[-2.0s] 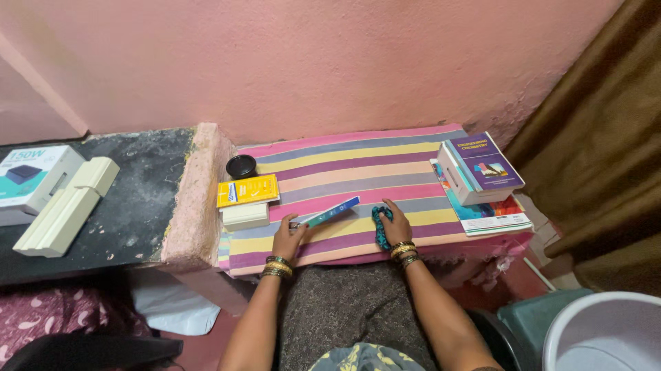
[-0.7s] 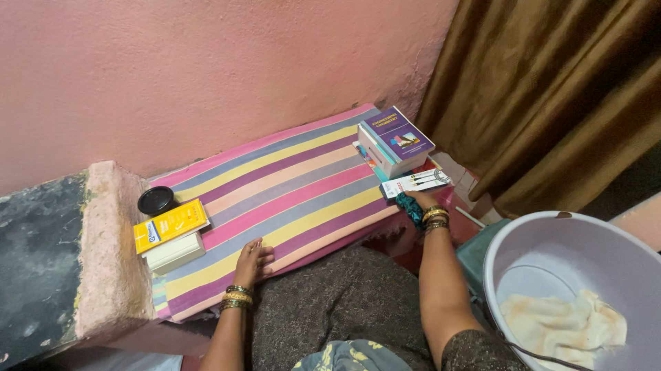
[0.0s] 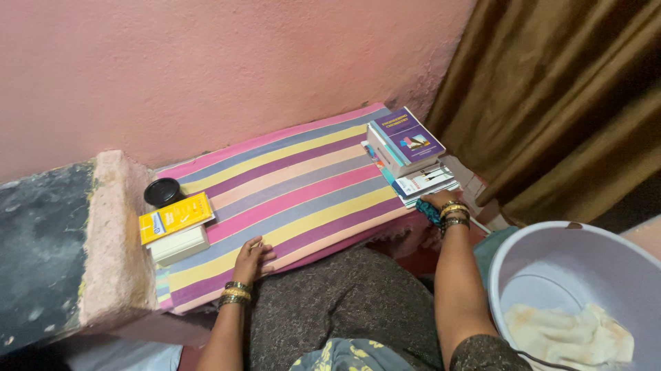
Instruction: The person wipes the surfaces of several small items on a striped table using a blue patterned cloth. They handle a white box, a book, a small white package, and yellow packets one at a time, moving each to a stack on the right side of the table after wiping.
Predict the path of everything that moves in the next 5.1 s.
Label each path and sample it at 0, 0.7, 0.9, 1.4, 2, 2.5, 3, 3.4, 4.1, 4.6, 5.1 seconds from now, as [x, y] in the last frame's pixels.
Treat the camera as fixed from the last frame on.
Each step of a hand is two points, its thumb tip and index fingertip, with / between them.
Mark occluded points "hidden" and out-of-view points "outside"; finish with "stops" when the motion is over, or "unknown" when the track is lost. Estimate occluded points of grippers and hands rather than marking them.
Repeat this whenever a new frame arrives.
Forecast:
blue patterned cloth: [429, 212] [299, 220] [299, 218] [299, 216] [302, 212] [302, 212] [301, 212] [306, 211] [276, 223] [312, 198] [361, 205]
yellow packet: [177, 217] [177, 217] [177, 217] [191, 210] [232, 238] [234, 235] [231, 232] [230, 239] stops
yellow packet: hidden hidden hidden hidden [269, 238] [269, 238] [269, 238] [269, 238] [277, 223] [284, 233] [312, 219]
left hand: [260, 245]/[260, 238] [192, 253]/[162, 246] [220, 235]/[200, 219] [211, 209]/[209, 196] [214, 264]/[216, 242] [231, 255]/[214, 244] [245, 253]/[222, 238] [300, 264]/[283, 237] [296, 268]/[291, 253] [292, 261]/[292, 250] [316, 241]/[312, 229]
right hand: [415, 195]/[427, 197] [290, 225]/[299, 214] [291, 224]/[298, 213] [291, 222]/[298, 211] [297, 215]/[302, 207] [296, 215]/[301, 207] [296, 215]/[300, 207] [303, 209]/[307, 201] [280, 233]/[272, 227] [313, 197]/[311, 191] [364, 200]/[364, 192]

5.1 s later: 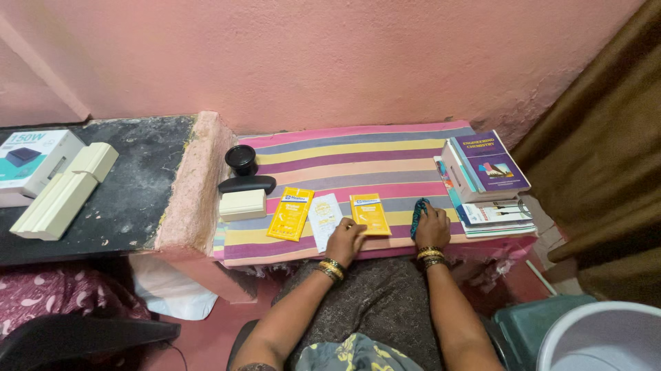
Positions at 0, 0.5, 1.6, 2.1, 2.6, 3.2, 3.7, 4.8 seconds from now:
blue patterned cloth: [418, 215] [412, 209] [333, 195] [404, 217] [404, 217] [317, 218] [338, 199] [322, 186]
yellow packet: [290, 213] [290, 213] [290, 213] [285, 206] [329, 220] [325, 211] [324, 220] [314, 216]
white packet: [325, 220] [325, 220] [291, 221] [297, 208] stops
left hand: [365, 237]/[365, 224] [325, 260]/[328, 248] [311, 244]/[311, 237] [290, 230]/[288, 228] [328, 247]/[324, 245] [326, 251]/[322, 250] [322, 245]/[318, 241] [302, 236]/[298, 232]
right hand: [422, 211]/[426, 203] [414, 205]/[417, 198] [331, 184]/[332, 178] [415, 206]/[420, 200] [413, 206]/[417, 200] [325, 225]/[314, 222] [342, 193]/[339, 185] [329, 192]/[320, 186]

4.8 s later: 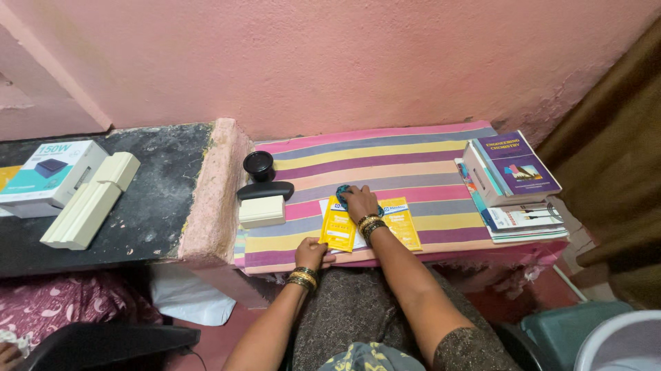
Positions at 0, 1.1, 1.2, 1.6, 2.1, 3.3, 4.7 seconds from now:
blue patterned cloth: [344, 195] [433, 229] [430, 227] [387, 231] [336, 223] [448, 230] [424, 216]
yellow packet: [339, 226] [314, 235] stops
yellow packet: [400, 225] [400, 225] [400, 225] [400, 225] [400, 225] [400, 225] [350, 214]
white packet: [324, 207] [359, 234] [362, 237] [339, 231] [337, 241] [316, 222] [316, 222]
left hand: [325, 245]/[321, 240] [357, 262]/[363, 256] [360, 261]/[366, 258] [318, 237]/[309, 234] [328, 246]/[322, 245] [367, 259]/[369, 246] [341, 235]/[332, 234]
right hand: [351, 200]/[342, 194] [440, 224]/[442, 213] [438, 222]/[440, 211] [393, 226]/[391, 212] [346, 229]/[336, 222] [457, 223]/[459, 212] [431, 206]/[434, 198]

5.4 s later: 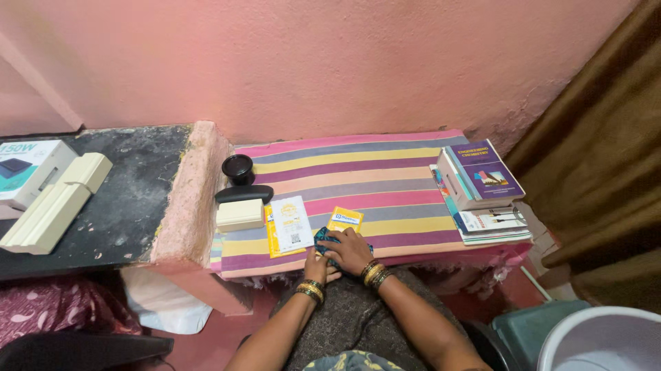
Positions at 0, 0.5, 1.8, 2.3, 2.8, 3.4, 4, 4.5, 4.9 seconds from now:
blue patterned cloth: [324, 241] [366, 218] [394, 225] [390, 225] [381, 230] [326, 249] [325, 243] [349, 233] [342, 238]
yellow packet: [272, 233] [272, 233] [287, 215] [285, 224] [284, 217] [296, 212] hidden hidden hidden
yellow packet: [343, 226] [338, 241] [313, 227] [318, 220] [321, 221] [310, 224] [304, 226] [290, 217] [294, 222]
white packet: [292, 224] [292, 224] [293, 216] [295, 214] [301, 209] [294, 221] hidden hidden hidden
left hand: [327, 254]/[324, 244] [326, 260]/[321, 249] [304, 246]/[282, 220] [303, 241]/[296, 221] [302, 242]/[296, 227] [304, 240]/[300, 222] [309, 237]/[297, 224] [299, 229]/[297, 221] [304, 231]/[303, 224]
right hand: [329, 253]/[322, 241] [367, 213]/[367, 207] [390, 212]/[392, 205] [388, 213]/[390, 206] [383, 216]/[383, 209] [330, 224]/[329, 213] [326, 230]/[326, 212] [347, 225]/[349, 210] [337, 230]/[338, 216]

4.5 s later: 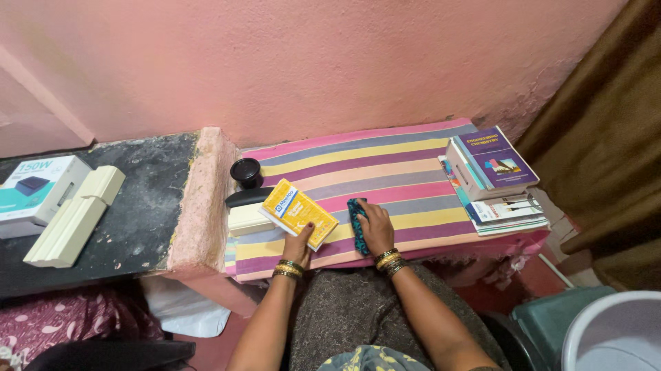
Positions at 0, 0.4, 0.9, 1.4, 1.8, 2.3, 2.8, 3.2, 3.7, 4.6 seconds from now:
yellow packet: [301, 213] [304, 218] [360, 183] [320, 224] [313, 228] [302, 226] [303, 226] [317, 227] [438, 152] [500, 162]
left hand: [311, 224]/[308, 217] [315, 226]/[314, 219] [320, 226]/[315, 217] [317, 222]/[318, 213] [307, 222]/[315, 210] [287, 225]/[303, 207] [294, 225]/[302, 207] [308, 228]/[317, 218] [289, 223]/[288, 213] [309, 224]/[301, 218]
right hand: [357, 217]/[358, 202] [347, 222]/[348, 208] [373, 206]/[377, 196] [343, 234]/[341, 218] [340, 234]/[333, 225] [336, 241]/[338, 224] [332, 248]/[331, 235] [341, 246]/[336, 237] [446, 178]/[453, 170] [428, 198]/[453, 175]

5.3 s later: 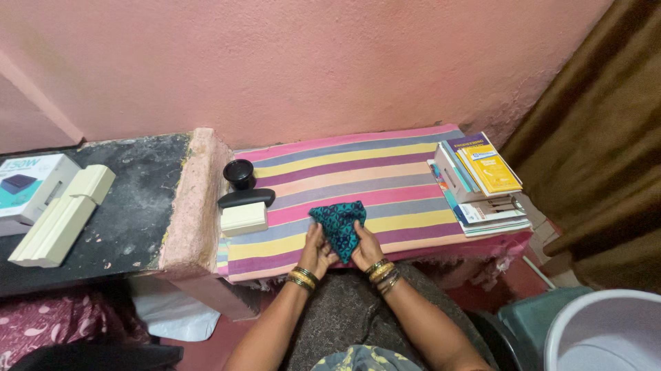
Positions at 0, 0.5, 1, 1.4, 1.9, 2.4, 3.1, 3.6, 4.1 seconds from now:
blue patterned cloth: [340, 227] [317, 236] [322, 250] [317, 254] [315, 250] [333, 217] [355, 218] [361, 223] [311, 224]
small cream-white block: [244, 218] [244, 218] [244, 218] [244, 218] [244, 218] [244, 218] [240, 220] [311, 241] [310, 240]
left hand: [320, 226]/[317, 219] [301, 226]/[313, 225] [319, 231]/[315, 229] [308, 229]/[318, 244] [303, 231]/[323, 228] [316, 235]/[299, 227] [265, 218]/[215, 215] [315, 265]/[288, 220] [309, 261]/[295, 227]
right hand: [357, 222]/[344, 221] [329, 241]/[342, 220] [330, 247]/[329, 237] [327, 249]/[330, 230] [333, 257]/[328, 228] [341, 231]/[339, 213] [361, 232]/[360, 215] [358, 227]/[358, 208] [320, 224]/[309, 217]

